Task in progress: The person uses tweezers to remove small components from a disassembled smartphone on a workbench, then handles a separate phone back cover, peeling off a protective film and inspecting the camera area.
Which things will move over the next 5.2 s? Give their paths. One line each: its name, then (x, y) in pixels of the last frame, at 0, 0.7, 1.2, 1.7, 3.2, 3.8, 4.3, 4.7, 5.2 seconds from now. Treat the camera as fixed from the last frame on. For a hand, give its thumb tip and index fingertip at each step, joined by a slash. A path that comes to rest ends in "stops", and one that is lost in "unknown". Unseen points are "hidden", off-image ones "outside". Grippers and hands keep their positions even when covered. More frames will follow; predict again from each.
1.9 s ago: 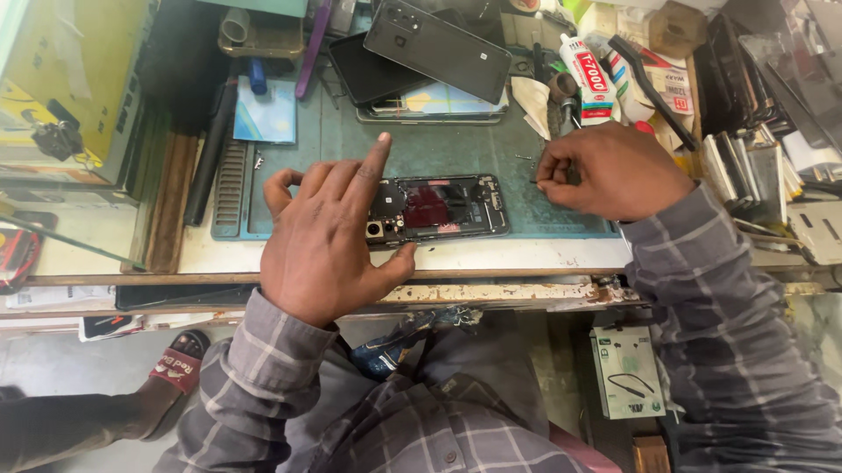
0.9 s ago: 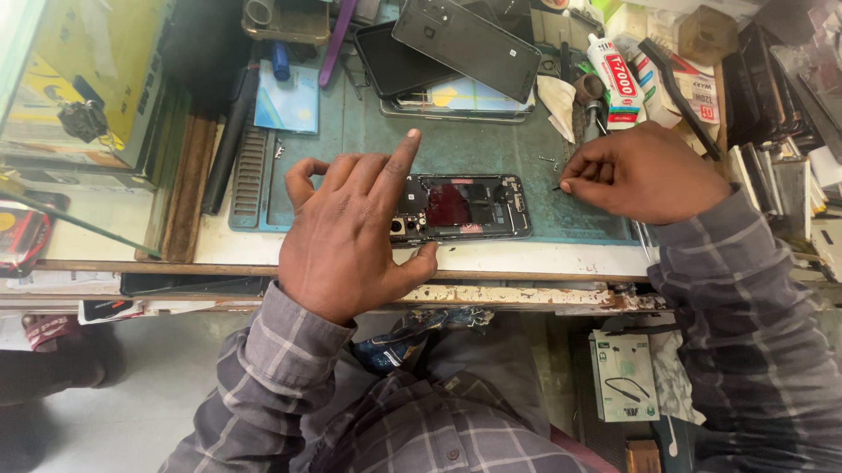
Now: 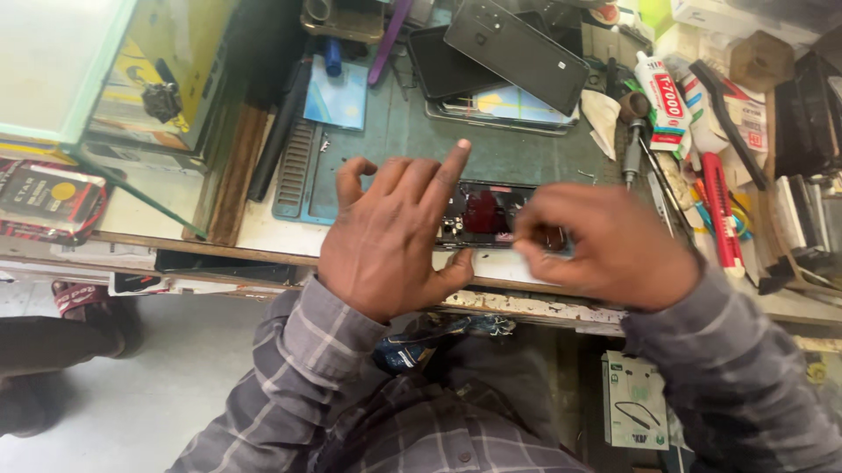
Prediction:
left hand: (468, 258)/(457, 134) (466, 257)/(445, 138) (463, 256)/(437, 141) (462, 257)/(431, 139) (465, 256)/(436, 140) stops
right hand: (525, 252)/(535, 238) (486, 257)/(499, 241) (486, 258)/(503, 245) (481, 259)/(487, 242) (490, 255)/(485, 242) (487, 265)/(483, 248) (487, 254)/(488, 243) (489, 269)/(482, 248) (481, 244)/(487, 231)

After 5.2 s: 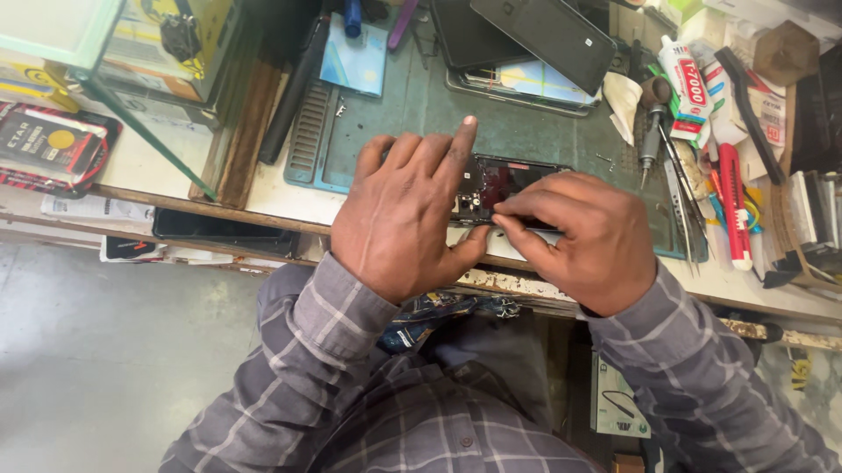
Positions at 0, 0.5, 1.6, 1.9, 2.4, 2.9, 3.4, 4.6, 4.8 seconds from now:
left hand: (482, 233)/(466, 111) (477, 232)/(464, 109) (505, 211)/(481, 88) (499, 210)/(477, 88) (500, 207)/(478, 85) (478, 221)/(458, 107) stops
right hand: (501, 221)/(508, 207) (498, 224)/(503, 213) (521, 198)/(524, 186) (517, 198)/(518, 183) (519, 200)/(520, 186) (512, 227)/(512, 211) (501, 231)/(499, 215) (499, 225)/(506, 203) (497, 222)/(506, 204)

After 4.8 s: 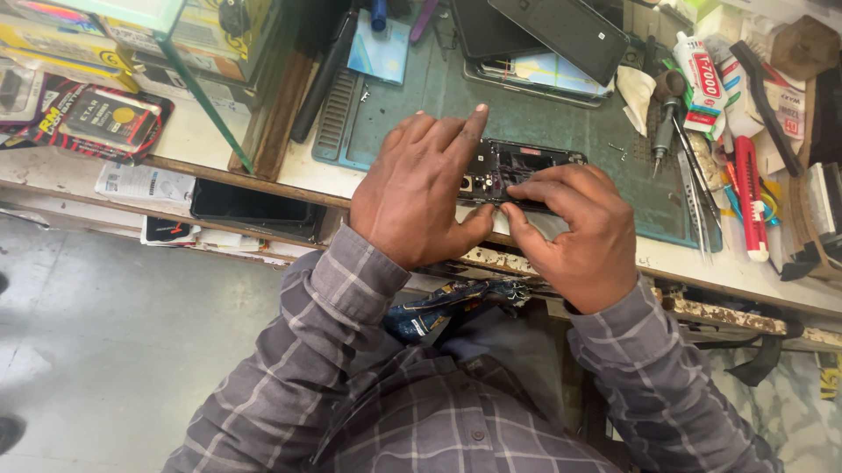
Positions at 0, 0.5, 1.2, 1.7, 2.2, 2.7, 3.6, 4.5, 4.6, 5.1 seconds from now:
dark grey phone back cover: (558, 26) (558, 26) (558, 26) (558, 26) (558, 26) (570, 9) (660, 113) (528, 344) (511, 352) (431, 400)
metal tweezers: (692, 200) (692, 200) (692, 200) (692, 200) (692, 200) (692, 200) (692, 200) (692, 200) (706, 214) (582, 281)
left hand: (487, 212)/(476, 99) (489, 208)/(475, 98) (499, 193)/(477, 96) (497, 194)/(478, 95) (495, 208)/(483, 85) (500, 208)/(496, 82) (524, 220)/(513, 93) (506, 367)/(472, 226) (482, 371)/(462, 233) (390, 349)/(440, 295)
right hand: (509, 209)/(518, 191) (526, 212)/(526, 186) (531, 212)/(530, 188) (536, 213)/(532, 187) (624, 151)/(633, 115) (585, 84)/outside (666, 208)/(741, 110) (707, 249)/(730, 253) (708, 251)/(721, 258) (703, 319)/(714, 303)

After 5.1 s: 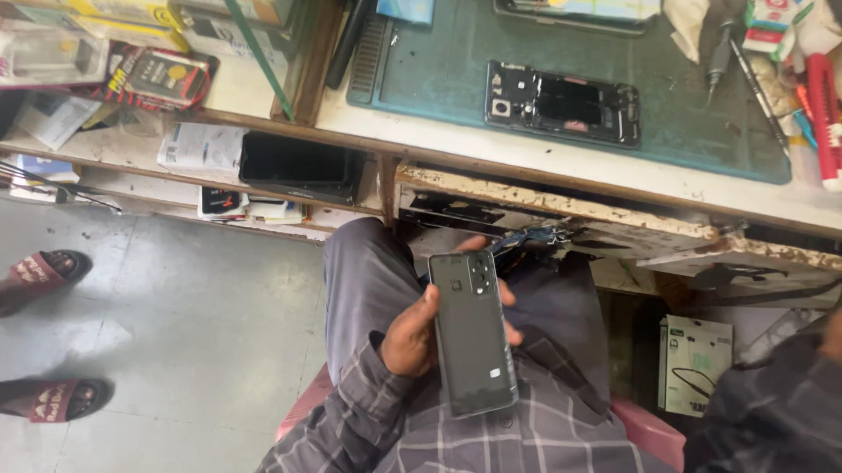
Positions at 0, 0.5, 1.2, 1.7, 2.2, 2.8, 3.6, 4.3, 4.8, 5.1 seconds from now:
dark grey phone back cover: (472, 332) (445, 345) (454, 348) (448, 349) (450, 349) (438, 336) (438, 314) (428, 304) stops
metal tweezers: (623, 214) (492, 290) (493, 290) (499, 294) (519, 284) (534, 277) (547, 286) (497, 342) (485, 365) (473, 361)
left hand: (430, 281)/(476, 236) (417, 278)/(476, 258) (429, 285)/(486, 266) (430, 281)/(498, 275) (436, 283)/(499, 276) (411, 265)/(477, 252) (393, 264)/(451, 235) (370, 266)/(423, 228) (368, 270)/(414, 230) (404, 281)/(445, 255)
right hand: (758, 241)/(770, 221) (517, 306)/(505, 279) (509, 302)/(505, 285) (510, 299)/(506, 295) (529, 291)/(526, 284) (537, 289)/(543, 273) (530, 285)/(531, 290) (485, 346)/(477, 331) (464, 361)/(465, 349) (459, 364)/(473, 348)

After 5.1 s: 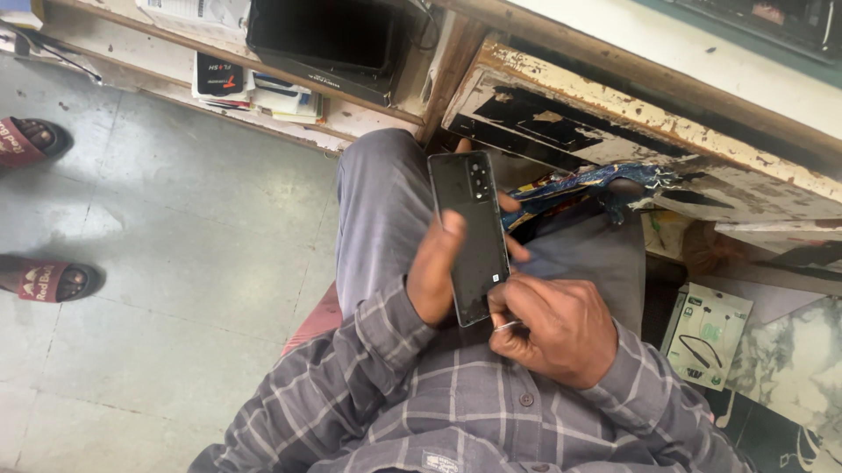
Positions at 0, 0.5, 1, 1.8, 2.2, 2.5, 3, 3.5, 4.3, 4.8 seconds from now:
dark grey phone back cover: (471, 236) (453, 224) (453, 222) (446, 218) (448, 218) (451, 220) (458, 223) (471, 231) (472, 273) (478, 281)
metal tweezers: (509, 326) (567, 317) (518, 337) (517, 338) (570, 303) (572, 298) (570, 281) (570, 279) (556, 225) (547, 247)
left hand: (442, 208)/(493, 188) (428, 203)/(476, 191) (425, 200)/(480, 192) (422, 188)/(467, 190) (411, 188)/(480, 186) (422, 193)/(483, 184) (452, 205)/(487, 183) (460, 222)/(499, 187) (387, 210)/(481, 171) (406, 219)/(502, 185)
right hand: (485, 325)/(506, 309) (543, 320)/(553, 317) (480, 311)/(486, 297) (492, 320)/(504, 311) (547, 291)/(554, 301) (540, 275)/(548, 279) (541, 270)/(541, 265) (538, 273)/(540, 281) (551, 248)/(548, 193) (541, 254)/(543, 217)

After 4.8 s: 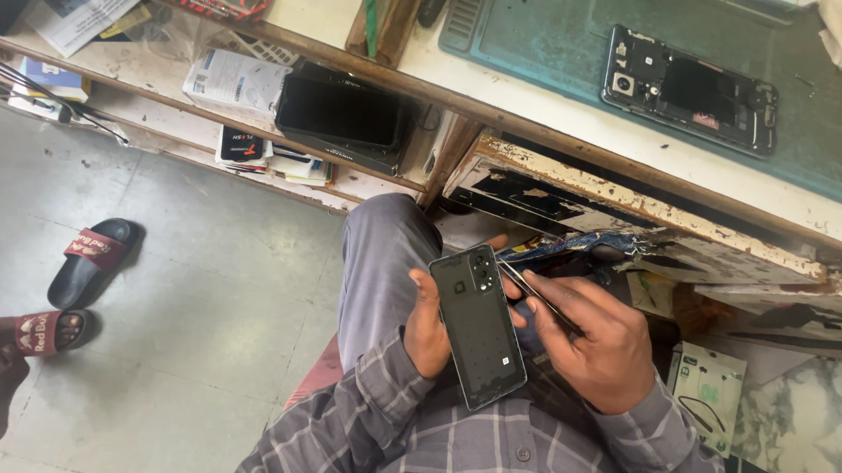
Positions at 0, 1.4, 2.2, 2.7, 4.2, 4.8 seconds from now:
dark grey phone back cover: (478, 327) (481, 337) (477, 347) (482, 347) (494, 350) (492, 340)
metal tweezers: (537, 296) (544, 276) (517, 281) (553, 266) (535, 299) (571, 273)
left hand: (414, 273)/(497, 241) (416, 265)/(505, 242) (441, 263)/(516, 251) (449, 263)/(523, 254) (470, 264)/(537, 272) (457, 261)/(531, 264)
right hand: (532, 302)/(532, 270) (548, 288)/(548, 269) (527, 296)/(528, 273) (566, 276)/(570, 266) (542, 307)/(542, 290) (571, 279)/(566, 269)

